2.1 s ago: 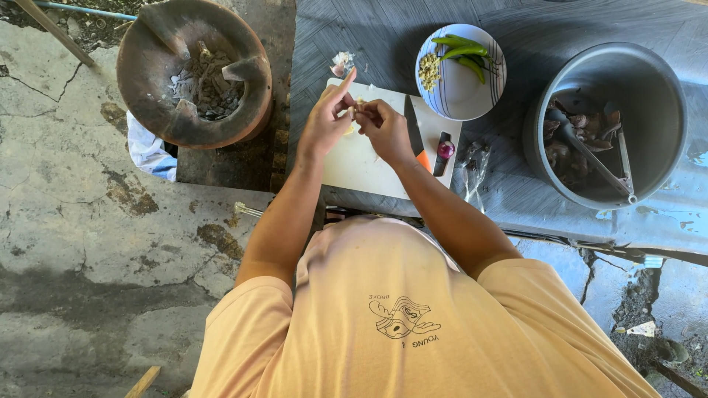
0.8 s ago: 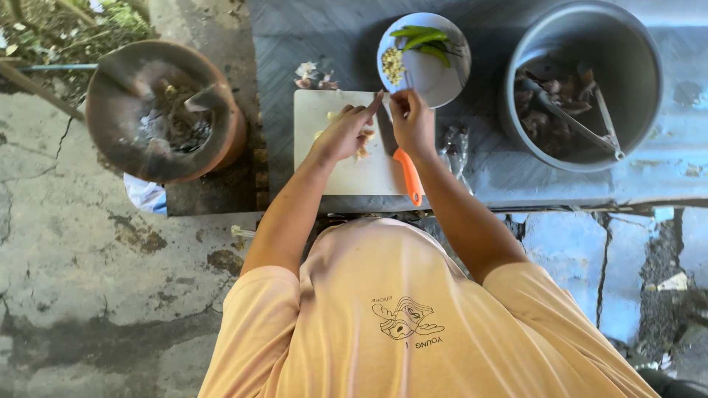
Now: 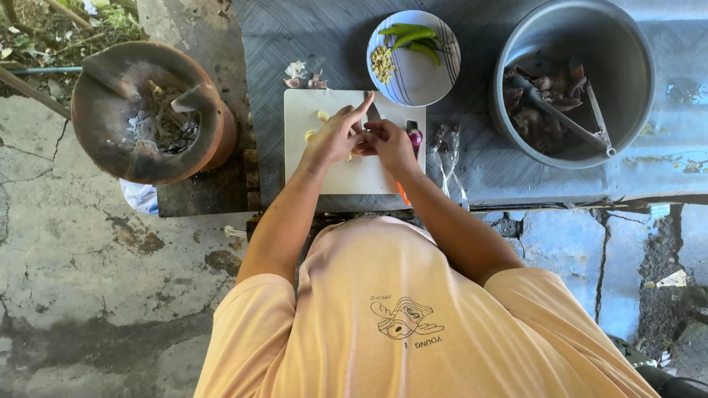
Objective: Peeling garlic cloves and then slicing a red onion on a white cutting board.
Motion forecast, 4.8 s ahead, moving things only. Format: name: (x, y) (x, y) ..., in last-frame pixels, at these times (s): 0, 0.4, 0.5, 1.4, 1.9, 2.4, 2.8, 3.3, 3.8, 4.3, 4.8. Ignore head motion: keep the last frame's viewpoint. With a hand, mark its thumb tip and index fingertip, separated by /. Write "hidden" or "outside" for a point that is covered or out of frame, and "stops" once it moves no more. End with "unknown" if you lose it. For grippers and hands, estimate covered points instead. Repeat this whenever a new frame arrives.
yellowish garlic clove: (363, 129) (363, 133) (362, 132) (348, 135) (343, 121) (310, 63) stops
garlic clove: (353, 151) (353, 151) (353, 151) (353, 151) (353, 151) (353, 151) (354, 144) (354, 136) (353, 139) (355, 133) (351, 132)
papery pink garlic skin: hidden hidden hidden hidden (306, 133) (277, 125) (275, 109) stops
left hand: (365, 140)/(372, 91) (358, 132)/(368, 86) (357, 130)/(367, 86) (345, 132)/(349, 86) (305, 128)/(299, 91) (281, 129)/(276, 96) (333, 136)/(334, 101) (352, 142)/(353, 104) (351, 144)/(349, 104) (346, 139)/(344, 99) (338, 131)/(336, 89)
right hand: (369, 134)/(365, 126) (370, 135)/(368, 122) (367, 134)/(365, 123) (350, 142)/(352, 129) (345, 122)/(345, 114) (342, 133)/(339, 121) (350, 153)/(349, 142) (356, 145)/(354, 134) (355, 141)/(353, 135) (350, 140)/(349, 132) (356, 134)/(354, 120)

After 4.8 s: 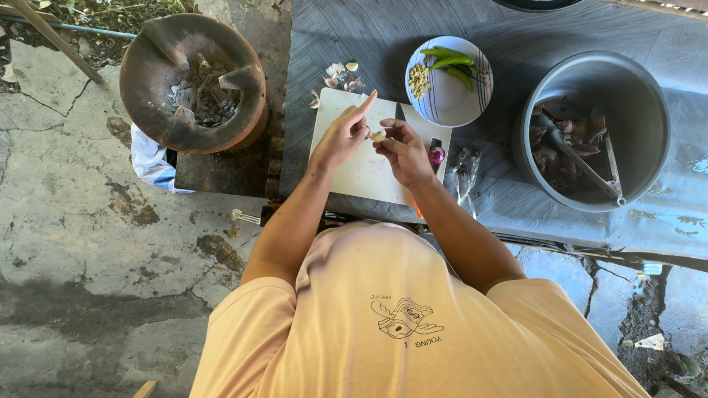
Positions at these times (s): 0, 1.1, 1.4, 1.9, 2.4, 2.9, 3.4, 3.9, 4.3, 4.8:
garlic clove: (377, 137) (372, 142) (372, 139) (371, 134) (374, 96) (370, 101) (367, 107) (363, 113) (363, 122) (366, 129)
left hand: (367, 132)/(374, 92) (369, 143)/(388, 108) (369, 141)/(388, 106) (368, 134)/(382, 98) (333, 90)/(340, 56) (342, 99)/(346, 65) (344, 98)/(348, 76) (348, 103)/(362, 73) (358, 124)/(386, 104) (372, 156)/(408, 129)
right hand: (384, 138)/(384, 125) (381, 135)/(376, 140) (382, 135)/(377, 139) (377, 138)/(368, 134) (373, 95)/(362, 81) (372, 103)/(364, 90) (373, 116)/(363, 100) (381, 123)/(374, 109) (404, 166)/(414, 146) (415, 181)/(423, 163)

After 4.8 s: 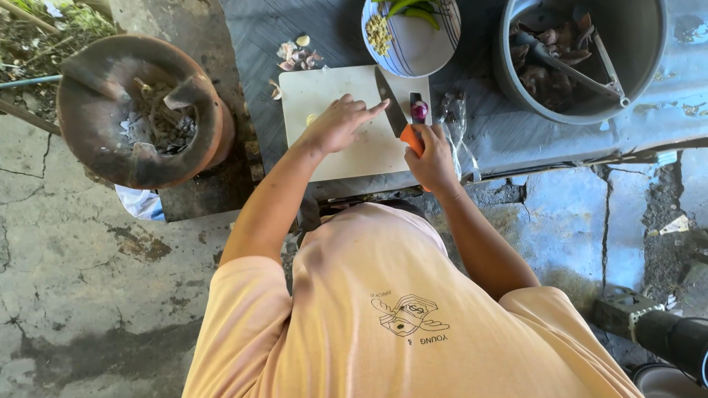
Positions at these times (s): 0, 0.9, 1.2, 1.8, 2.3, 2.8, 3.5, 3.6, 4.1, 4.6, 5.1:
orange-handled kitchen knife: (403, 128) (418, 134) (402, 147) (392, 152) (385, 151) (384, 146) (379, 149) (378, 149) stops
garlic clove: (343, 111) (351, 122) (353, 126) (357, 134) (352, 128) (352, 128) (355, 127) (355, 128) (356, 130) (354, 128) (351, 126)
left hand: (357, 137)/(387, 99) (335, 87)/(346, 44) (361, 135)/(380, 88) (356, 126)/(367, 86) (321, 73)/(334, 33) (320, 64)/(333, 29) (349, 128)/(362, 84) (350, 128)/(362, 86) (348, 123)/(360, 84) stops
right hand: (410, 151)/(412, 129) (418, 157)/(420, 133) (400, 166)/(395, 134) (393, 168)/(391, 135) (392, 169)/(388, 135) (390, 168)/(386, 133) (384, 168)/(379, 136) (385, 169)/(379, 136) (382, 167)/(375, 133) (379, 166)/(369, 130) (383, 172)/(376, 137)

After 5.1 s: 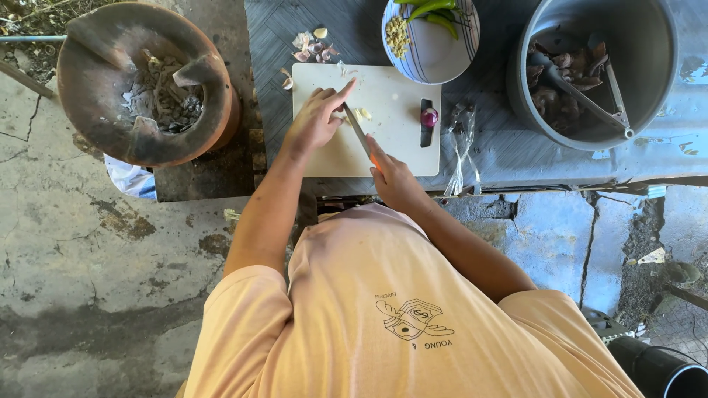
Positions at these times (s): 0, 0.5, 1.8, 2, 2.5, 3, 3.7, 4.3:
left hand: (341, 119)/(355, 75) (341, 125)/(357, 83) (338, 121)/(354, 81) (339, 123)/(355, 84) (341, 122)/(357, 79) (341, 119)/(357, 78) (321, 122)/(342, 83) (332, 125)/(350, 83)

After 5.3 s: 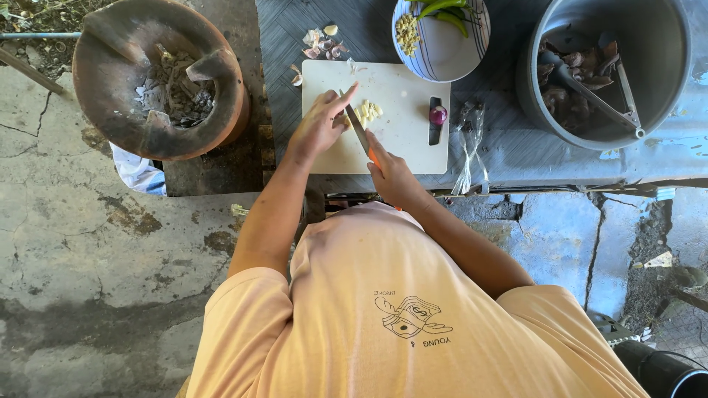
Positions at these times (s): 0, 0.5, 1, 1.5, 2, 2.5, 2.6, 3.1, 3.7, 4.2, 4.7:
orange-handled kitchen knife: (367, 146) (361, 145) (367, 145) (367, 148) (365, 146) (375, 135) (373, 135) (400, 151) (382, 145) (401, 145) (403, 146)
pile of garlic slices: (370, 112) (370, 112) (370, 112) (370, 112) (370, 112) (363, 114) (362, 112) (350, 115) (360, 128) (375, 126) (379, 128)
left hand: (348, 127)/(357, 83) (344, 124)/(360, 85) (351, 128)/(356, 81) (344, 121)/(358, 79) (346, 123)/(357, 81) (349, 108)/(376, 79) (342, 112)/(381, 87) (344, 111)/(390, 108) (349, 136)/(382, 104) (377, 139)/(387, 88) (374, 122)/(383, 80)
right hand: (369, 165)/(369, 128) (370, 166)/(366, 126) (371, 165)/(371, 127) (371, 170)/(370, 132) (370, 165)/(367, 127) (381, 163)/(377, 129) (380, 166)/(375, 132) (397, 175)/(405, 149) (381, 167)/(382, 136) (404, 168)/(399, 134) (408, 163)/(405, 132)

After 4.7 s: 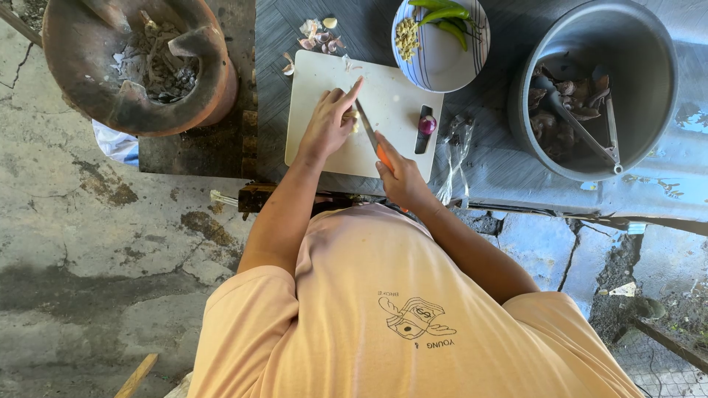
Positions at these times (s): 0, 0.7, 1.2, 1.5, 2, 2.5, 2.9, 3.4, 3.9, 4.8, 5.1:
orange-handled kitchen knife: (376, 145) (370, 143) (362, 142) (363, 131) (356, 140) (360, 138) (353, 144) (360, 133) (355, 146) (350, 145) (352, 138)
pile of garlic slices: (354, 124) (352, 122) (349, 121) (348, 124) (344, 121) (342, 122) (344, 120) (341, 122) (348, 111) stops
left hand: (350, 118)/(362, 75) (348, 119)/(359, 73) (344, 117)/(359, 75) (348, 121)/(358, 73) (343, 122)/(356, 78) (344, 121)/(355, 75) (335, 116)/(357, 78) (345, 136)/(356, 84) (338, 122)/(352, 78) stops
right hand: (378, 163)/(379, 131) (374, 164)/(374, 131) (366, 164)/(367, 130) (365, 151)/(366, 119) (357, 162)/(360, 129) (360, 158)/(364, 126) (353, 164)/(357, 132) (359, 152)/(365, 118) (355, 166)/(358, 134) (353, 164)/(356, 130) (352, 155)/(355, 119)

